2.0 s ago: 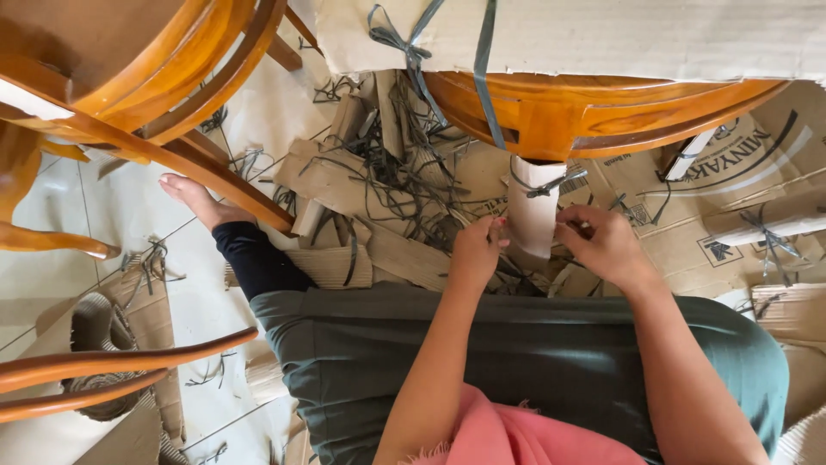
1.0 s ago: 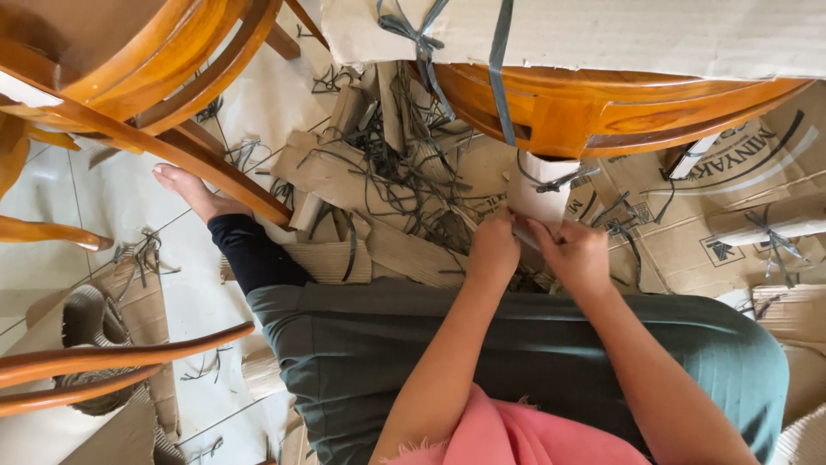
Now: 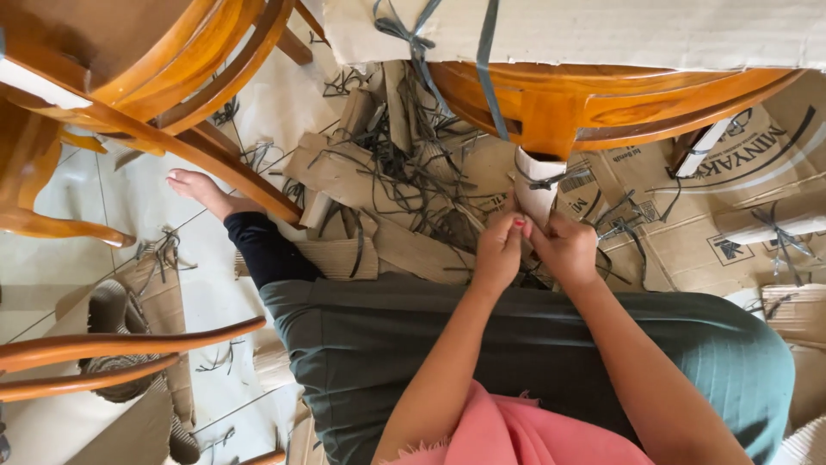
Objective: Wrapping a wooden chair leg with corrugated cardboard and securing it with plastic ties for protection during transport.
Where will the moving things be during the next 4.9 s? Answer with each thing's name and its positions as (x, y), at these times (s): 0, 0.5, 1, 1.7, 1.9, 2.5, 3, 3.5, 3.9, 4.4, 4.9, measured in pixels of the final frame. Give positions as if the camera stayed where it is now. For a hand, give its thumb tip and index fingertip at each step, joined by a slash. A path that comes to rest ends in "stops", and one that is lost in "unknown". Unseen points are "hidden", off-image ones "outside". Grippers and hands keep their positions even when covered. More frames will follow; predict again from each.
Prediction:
dark plastic tie: (527, 222) (542, 228) (534, 237) (547, 220) (550, 226) (534, 219) (532, 216) (533, 217) (530, 215) (532, 211) (537, 220)
left hand: (516, 218)/(527, 238) (520, 217)/(531, 234) (519, 237)/(529, 251) (538, 217)/(550, 225) (533, 219)/(555, 213) (530, 221)/(529, 216) (530, 217)/(526, 209) (532, 217)/(530, 210) (531, 218)/(527, 205) (527, 209)/(512, 191) (536, 218)/(535, 220)
right hand: (525, 222)/(552, 243) (554, 235)/(555, 231) (549, 217)/(553, 244) (556, 227)/(565, 234) (559, 246)/(556, 245) (542, 227)/(549, 209) (544, 219)/(544, 221) (541, 228)/(539, 231) (545, 222)/(535, 219) (550, 224)/(540, 223) (547, 230)/(541, 228)

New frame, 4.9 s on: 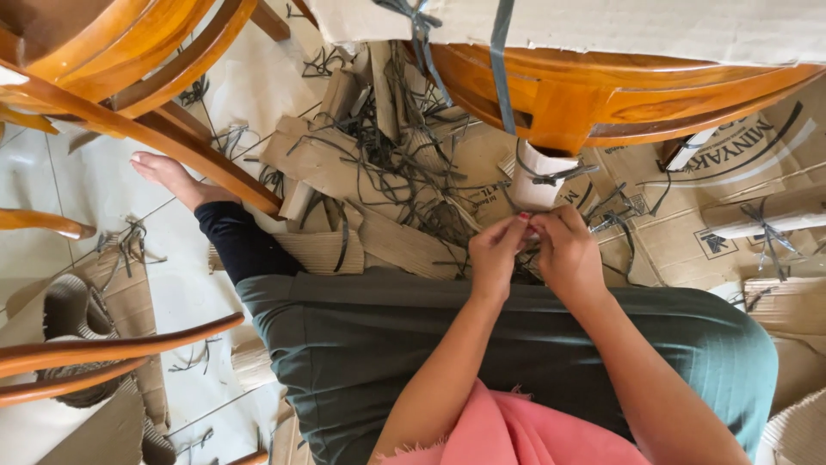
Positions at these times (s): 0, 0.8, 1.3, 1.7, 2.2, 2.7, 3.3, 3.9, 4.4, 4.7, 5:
left hand: (529, 214)/(527, 215) (499, 221)/(506, 228) (502, 215)/(506, 223) (500, 214)/(508, 219) (487, 200)/(492, 205) (509, 214)/(513, 213) (529, 214)/(520, 211) (520, 221)/(529, 211) (520, 218)/(523, 215) (518, 216)/(516, 213) (518, 223)/(507, 203)
right hand: (540, 227)/(533, 225) (543, 228)/(543, 226) (523, 239)/(523, 244) (524, 235)/(515, 240) (549, 223)/(541, 229) (540, 227)/(537, 228) (538, 230)/(538, 233) (523, 232)/(527, 230) (529, 223)/(528, 221) stops

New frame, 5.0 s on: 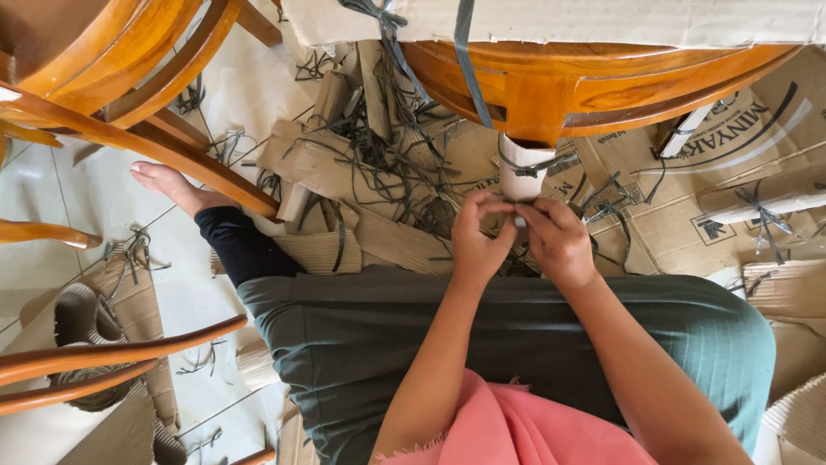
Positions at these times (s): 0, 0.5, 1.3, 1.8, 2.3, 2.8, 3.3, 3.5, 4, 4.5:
left hand: (512, 214)/(500, 195) (512, 211)/(490, 187) (505, 212)/(496, 202) (511, 213)/(481, 196) (505, 219)/(476, 207) (493, 214)/(484, 212) (523, 216)/(512, 208) (517, 214)/(509, 208) (510, 221)/(511, 216) (511, 211)/(511, 221)

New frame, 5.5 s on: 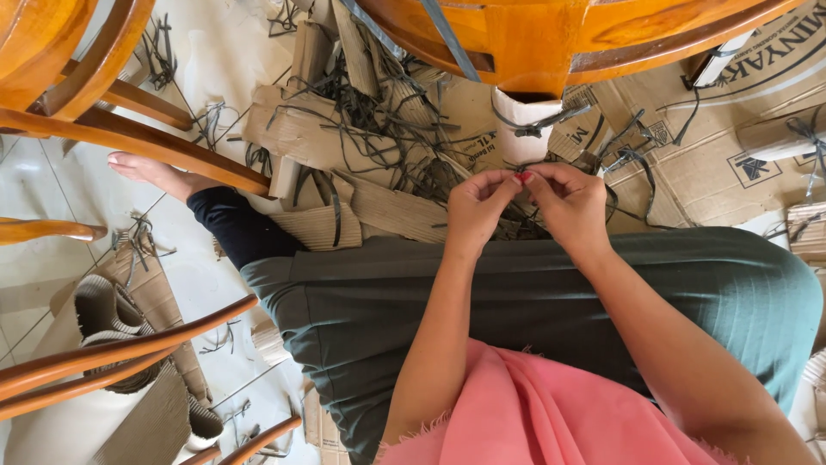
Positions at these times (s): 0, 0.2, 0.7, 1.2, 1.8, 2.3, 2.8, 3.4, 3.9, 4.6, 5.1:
right hand: (530, 175)/(525, 169) (528, 174)/(525, 169) (533, 171)/(524, 166) (524, 171)/(518, 174) (537, 169)/(523, 190) (540, 166)/(534, 178) (538, 174)/(534, 170) (531, 172)/(531, 168) (533, 172)/(527, 175) (532, 171)/(527, 172) (534, 168)/(524, 168)

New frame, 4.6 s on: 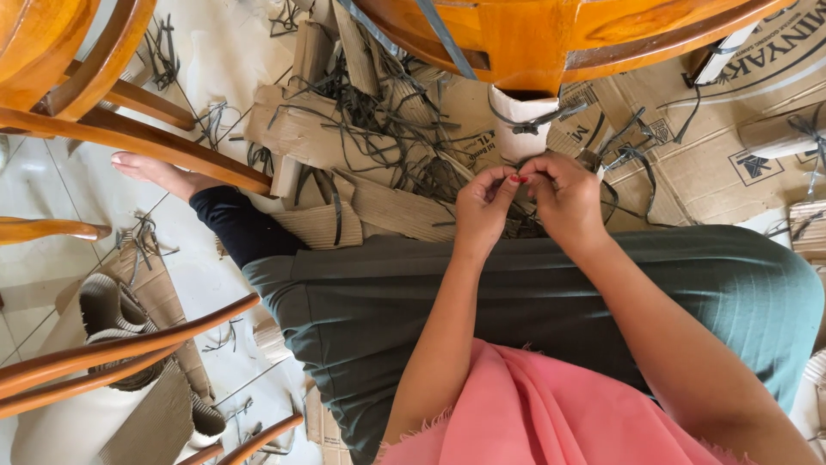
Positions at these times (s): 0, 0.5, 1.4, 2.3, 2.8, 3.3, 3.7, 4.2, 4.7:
flat cardboard strip: (403, 212) (403, 212) (403, 212) (403, 212) (403, 212) (381, 215) (390, 217) (399, 223) (388, 224)
dark plastic tie: hidden hidden hidden hidden hidden hidden hidden (494, 199) (478, 211)
left hand: (516, 175)/(518, 172) (513, 175)/(517, 171) (501, 168)/(494, 171) (469, 216)/(467, 215) (484, 249)/(493, 242) (440, 242)/(444, 214) (456, 245)/(457, 225) (462, 253)/(461, 238) (450, 265)/(448, 235)
right hand: (531, 169)/(526, 171) (532, 167)/(523, 166) (542, 183)/(541, 188) (563, 227)/(556, 223) (492, 214)/(485, 208) (460, 245)/(454, 232) (476, 220)/(465, 215) (499, 210)/(513, 204) (489, 195)/(483, 199)

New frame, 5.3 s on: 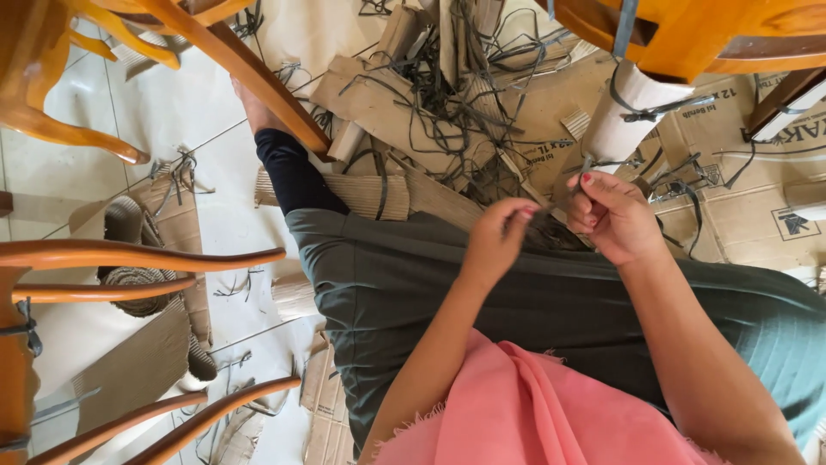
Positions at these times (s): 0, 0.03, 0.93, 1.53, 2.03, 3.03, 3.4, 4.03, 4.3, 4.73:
flat cardboard strip: (447, 203) (447, 203) (447, 203) (423, 192) (426, 199) (435, 200) stops
dark plastic tie: hidden hidden hidden hidden hidden hidden (487, 172) (589, 191) (601, 206) (621, 210)
left hand: (527, 211)/(536, 207) (520, 209)/(531, 204) (447, 200)/(450, 183) (483, 217)/(481, 215) (482, 218)/(481, 214) (474, 217)/(475, 196) (472, 170)/(469, 136) (539, 203)/(542, 202) (569, 202)/(571, 202) (583, 201)/(583, 202)
right hand: (586, 179)/(570, 180) (587, 177)/(572, 177) (492, 237)/(492, 214) (511, 198)/(501, 188) (515, 174)/(517, 173) (516, 166)/(515, 156) (501, 172)/(489, 165) (654, 181)/(653, 182) (628, 204)/(620, 189) (668, 195)/(660, 195)

